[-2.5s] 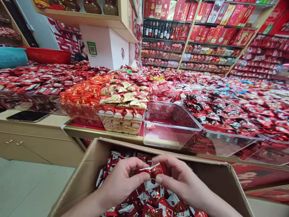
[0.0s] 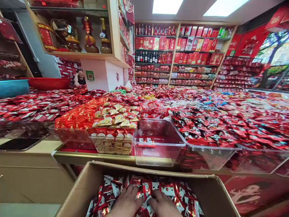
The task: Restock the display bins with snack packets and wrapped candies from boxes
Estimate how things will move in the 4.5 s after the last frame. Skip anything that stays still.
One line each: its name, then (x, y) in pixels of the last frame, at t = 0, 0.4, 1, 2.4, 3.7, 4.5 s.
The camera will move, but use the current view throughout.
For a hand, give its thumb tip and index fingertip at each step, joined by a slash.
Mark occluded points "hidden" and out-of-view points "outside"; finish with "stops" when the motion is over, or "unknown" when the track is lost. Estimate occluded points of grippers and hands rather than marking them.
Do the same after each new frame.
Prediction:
red and white candy packet: hidden (146, 203) (161, 186) (150, 191) hidden (159, 146)
red and white candy packet: hidden hidden outside (138, 211) (137, 202) (149, 199)
left hand: outside/(143, 200) (137, 207)/(136, 211) (142, 197)/(145, 194) (138, 188)/(142, 187) (136, 194)/(139, 194) (144, 186)/(148, 180)
right hand: (152, 214)/(148, 202) (159, 207)/(156, 209) (167, 180)/(167, 179) (156, 191)/(162, 192) (160, 146)/(160, 146) (153, 194)/(153, 197)

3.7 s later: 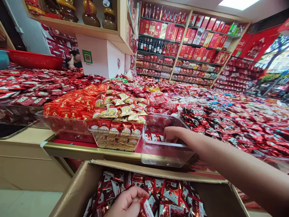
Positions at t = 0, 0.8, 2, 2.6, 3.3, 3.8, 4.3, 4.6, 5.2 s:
red and white candy packet: (146, 209) (160, 204) (162, 190) (160, 193) (173, 175) (155, 146) (149, 152) stops
red and white candy packet: hidden hidden hidden hidden outside outside outside outside (140, 206)
left hand: (145, 199)/(148, 199) (158, 192)/(159, 184) (159, 198)/(158, 194) (159, 201)/(156, 216) (150, 208)/(156, 198) outside/(153, 202) outside/(152, 205) outside/(152, 205) (144, 198)/(146, 185)
right hand: (166, 144)/(166, 143) (170, 203)/(167, 205) (168, 201)/(164, 194) (171, 201)/(162, 196) (183, 186)/(177, 180) (155, 148)/(158, 143) (155, 156)/(154, 154) (154, 156)/(153, 153) (154, 136)/(152, 134)

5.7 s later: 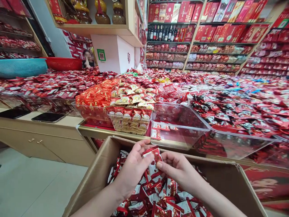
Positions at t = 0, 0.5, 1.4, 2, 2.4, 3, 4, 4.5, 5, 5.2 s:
red and white candy packet: (153, 160) (174, 132) (165, 134) stops
red and white candy packet: hidden hidden hidden hidden (148, 186) (166, 164) (163, 162) (187, 105) (176, 134) (176, 134)
red and white candy packet: hidden hidden hidden hidden hidden (152, 190) (155, 182) (153, 184) (151, 181) (152, 182)
left hand: (154, 154)/(152, 142) (152, 169)/(157, 171) (138, 201)/(139, 201) (142, 197)/(144, 194) (147, 195)/(152, 184) (168, 167)/(165, 155) (165, 166)/(165, 159) (160, 166)/(161, 164) (159, 176)/(161, 174) (159, 176)/(161, 174)
right hand: (157, 163)/(156, 165) (181, 136)/(183, 129) (165, 135)/(166, 132) (167, 116)/(167, 117) (164, 199)/(161, 189) (176, 165)/(176, 166) (173, 172)/(173, 169) (191, 114)/(192, 112) (172, 133)/(175, 131) (173, 134)/(176, 133)

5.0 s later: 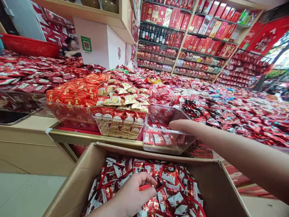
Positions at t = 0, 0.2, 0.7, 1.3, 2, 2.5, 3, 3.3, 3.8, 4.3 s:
red and white candy packet: (147, 200) (148, 200) (153, 186) (161, 181) hidden hidden hidden (152, 126) stops
red and white candy packet: hidden hidden hidden hidden hidden hidden hidden hidden (156, 188) (153, 180)
left hand: (155, 191)/(157, 187) (155, 191)/(156, 187) (152, 171)/(151, 162) (163, 187)/(160, 176) (152, 212)/(155, 204) unknown
right hand: (167, 138)/(170, 137) (168, 140)/(170, 138) (171, 135)/(167, 135) (167, 185)/(167, 184) unknown

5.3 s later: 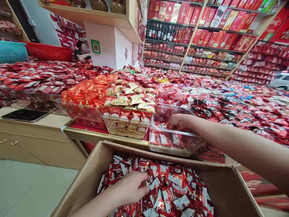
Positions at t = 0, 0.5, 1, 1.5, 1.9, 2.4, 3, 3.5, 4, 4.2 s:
red and white candy packet: hidden hidden hidden (164, 173) (169, 177) (165, 183) (162, 175) (173, 118) hidden hidden
left hand: (149, 189)/(150, 186) (144, 185)/(148, 180) unknown
right hand: (166, 130)/(166, 128) (165, 128)/(166, 126) (177, 139)/(174, 138) (174, 178)/(168, 171) (178, 173)/(175, 180) (169, 194)/(167, 187) (172, 189)/(170, 190) (179, 119)/(176, 119) (176, 130)/(173, 130) (176, 134)/(174, 133)

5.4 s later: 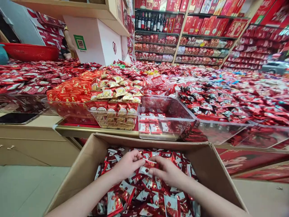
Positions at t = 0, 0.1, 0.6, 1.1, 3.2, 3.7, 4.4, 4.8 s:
red and white candy packet: (149, 163) (148, 163) (145, 162) (145, 160) (144, 107) (143, 115) stops
left hand: (145, 162)/(141, 164) (146, 160)/(142, 163) (146, 162)/(146, 158) (141, 156)/(143, 153) unknown
right hand: (150, 173)/(149, 166) (151, 168)/(150, 168) (151, 168)/(153, 167) (153, 164)/(157, 166) (146, 113)/(150, 113) (145, 180)/(142, 163) (151, 172)/(146, 161) (151, 166)/(147, 165)

